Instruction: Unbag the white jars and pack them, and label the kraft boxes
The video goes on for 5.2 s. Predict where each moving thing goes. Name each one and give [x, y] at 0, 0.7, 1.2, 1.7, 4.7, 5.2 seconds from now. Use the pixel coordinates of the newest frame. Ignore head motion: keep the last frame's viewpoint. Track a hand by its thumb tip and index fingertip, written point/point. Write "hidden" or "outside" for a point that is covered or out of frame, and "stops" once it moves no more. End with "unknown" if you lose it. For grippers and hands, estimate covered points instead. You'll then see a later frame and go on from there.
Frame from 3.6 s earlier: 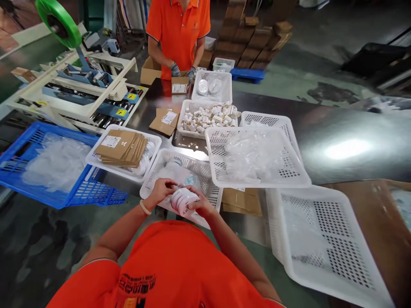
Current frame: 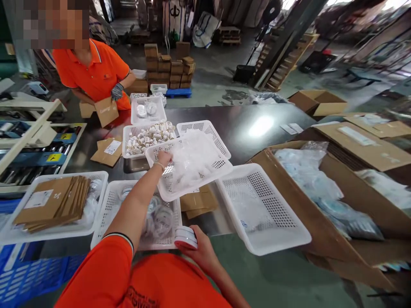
stack of white jars: [186, 238] [128, 235] [133, 235] [142, 210] hidden hidden
clear plastic bag: [175, 159] [117, 221] [127, 215] [138, 209] hidden hidden
stack of flat kraft boxes: [198, 200] [198, 200] [198, 200] [198, 200] [193, 192] [196, 195]
left hand: [179, 145]/[177, 146] [123, 223]/[121, 223] [117, 216]/[122, 215] [130, 221]/[134, 212] [188, 219]/[188, 207] unknown
right hand: [177, 244]/[185, 235] [128, 244]/[121, 231] [140, 241]/[132, 229] [136, 220]/[141, 207] [205, 190]/[212, 187] [200, 198]/[202, 197]

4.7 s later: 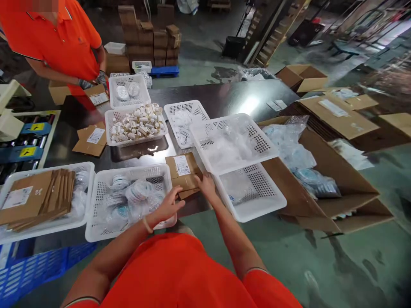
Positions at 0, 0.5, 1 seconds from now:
stack of flat kraft boxes: [184, 174] [188, 176] [198, 177]
right hand: [196, 171]/[203, 167] [192, 179]/[193, 177] [202, 190]/[212, 186]

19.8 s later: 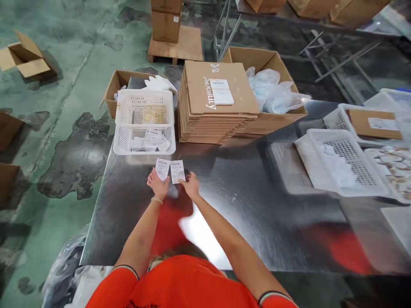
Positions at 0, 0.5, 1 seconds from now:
stack of white labels: [177, 171] [187, 176] [251, 214]
right hand: [180, 181]/[187, 174] [187, 177]/[190, 180] [246, 218]/[244, 215]

